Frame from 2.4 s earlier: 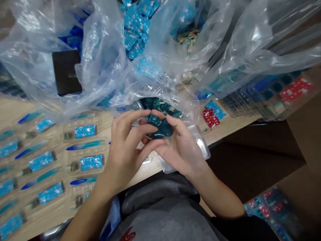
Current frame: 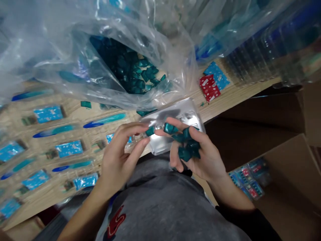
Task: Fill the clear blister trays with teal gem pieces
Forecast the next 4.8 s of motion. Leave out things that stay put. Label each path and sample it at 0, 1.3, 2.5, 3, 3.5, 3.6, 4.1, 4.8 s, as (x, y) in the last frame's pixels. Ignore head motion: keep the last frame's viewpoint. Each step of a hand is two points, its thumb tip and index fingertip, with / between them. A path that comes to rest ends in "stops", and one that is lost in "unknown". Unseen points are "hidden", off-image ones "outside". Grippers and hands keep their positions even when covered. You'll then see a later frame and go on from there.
handful of teal gems: (185, 141) (201, 135) (192, 145) (208, 139) (205, 135) (204, 134) (200, 139) (206, 149)
teal gem piece: (150, 131) (161, 127) hidden hidden hidden hidden hidden hidden
teal gem piece: hidden hidden (175, 145) (175, 122) (177, 123) hidden hidden hidden
teal gem piece: hidden hidden hidden hidden hidden hidden (193, 130) (185, 141)
left hand: (152, 140)/(153, 129) (161, 132)/(160, 125) (167, 150)/(172, 143) (171, 129)/(180, 122) (172, 131)/(181, 126) (172, 130)/(181, 125) (177, 135)/(186, 125) (177, 139)/(178, 143)
right hand: (184, 124)/(162, 119) (194, 125)/(188, 121) (178, 143)/(171, 142) (201, 128)/(194, 122) (200, 128)/(195, 115) (202, 125)/(198, 117) (197, 125)/(184, 122) (187, 150)/(182, 138)

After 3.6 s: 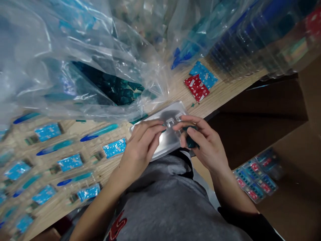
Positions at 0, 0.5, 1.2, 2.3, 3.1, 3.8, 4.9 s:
handful of teal gems: (191, 137) (183, 143) (190, 153) (185, 144) (196, 151) (192, 158) hidden
teal gem piece: hidden (176, 134) (170, 147) (170, 124) stops
teal gem piece: hidden hidden hidden hidden (169, 148) (171, 158) (179, 119)
left hand: (160, 136)/(167, 130) (163, 141)/(169, 131) (162, 146)/(164, 149) (163, 149)/(169, 138) (166, 154)/(167, 138) (170, 165)/(170, 153) (166, 156)/(165, 153)
right hand: (186, 128)/(183, 119) (179, 130)/(166, 128) (172, 156)/(163, 145) (187, 109)/(156, 116) (169, 157)/(168, 148) (172, 158)/(174, 149) (184, 121)/(175, 115)

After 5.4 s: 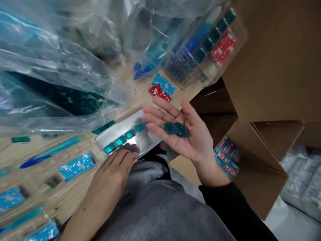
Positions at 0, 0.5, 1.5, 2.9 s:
clear blister tray: (128, 137) (130, 138) (29, 219) (59, 160)
handful of teal gems: (177, 130) (182, 149) hidden hidden
teal gem piece: (110, 148) (110, 148) (61, 178) (38, 165)
teal gem piece: (120, 141) (120, 141) (73, 174) (53, 158)
teal gem piece: (140, 127) (140, 127) (107, 168) (83, 143)
teal gem piece: (148, 122) (148, 124) hidden (57, 154)
left hand: (137, 160)/(138, 157) (134, 161)/(138, 160) outside (41, 192)/(32, 183)
right hand: (180, 93)/(151, 101) (182, 112)/(148, 111) unknown

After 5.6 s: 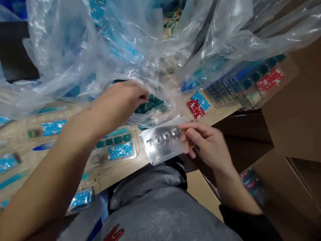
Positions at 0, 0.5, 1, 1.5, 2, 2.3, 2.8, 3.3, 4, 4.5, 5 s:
handful of teal gems: hidden (156, 142) (163, 155) (166, 160) (180, 153) (185, 151) (196, 144) (208, 136) (180, 151) (183, 152) (184, 156)
teal gem piece: hidden hidden (134, 154) (142, 156) (159, 169) (143, 152) (148, 144) (150, 143) hidden hidden hidden
teal gem piece: hidden hidden hidden hidden hidden hidden hidden hidden (176, 149) (166, 152) (166, 156)
right hand: (184, 127)/(176, 126) (153, 122)/(141, 127) (142, 153)/(135, 152) (150, 153)/(141, 152) (160, 163)/(155, 167) (175, 145)/(170, 147) (169, 145)/(165, 147) (203, 122)/(200, 127) (178, 132)/(177, 137) (168, 150)/(169, 150) (165, 155)/(166, 154)

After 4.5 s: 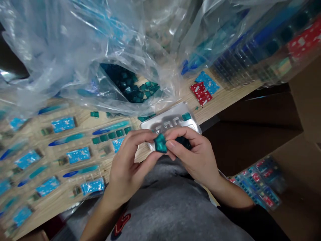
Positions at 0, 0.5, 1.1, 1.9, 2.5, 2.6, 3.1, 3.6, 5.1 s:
handful of teal gems: (183, 143) (185, 147) (185, 156) (213, 131) (178, 143) (174, 144) (168, 150) (179, 149) (214, 109)
teal gem piece: (160, 143) (159, 149) (149, 143) (170, 126) stops
teal gem piece: hidden hidden hidden hidden (172, 137) (171, 139) (151, 143) (162, 149) (160, 130)
left hand: (159, 150)/(158, 137) (159, 150)/(159, 140) (151, 143)/(151, 134) (172, 128)/(172, 121) (166, 151)/(174, 140) (166, 147)/(174, 135) (154, 146)/(147, 147) (156, 148)/(154, 151) (125, 110)/(134, 104)
right hand: (163, 141)/(167, 141) (162, 146)/(162, 145) (174, 146)/(162, 147) (206, 115)/(202, 114) (185, 117)/(159, 118) (183, 120)/(156, 117) (163, 136)/(157, 130) (161, 151)/(161, 147) (192, 103)/(194, 107)

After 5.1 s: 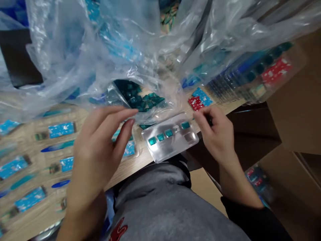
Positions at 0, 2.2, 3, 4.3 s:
teal gem piece: hidden (179, 191) hidden (180, 134)
left hand: (135, 119)/(143, 114) (162, 183)/(185, 180) (135, 158)/(142, 155) (164, 156)/(167, 156)
right hand: (191, 115)/(193, 118) (189, 213)/(181, 186) unknown

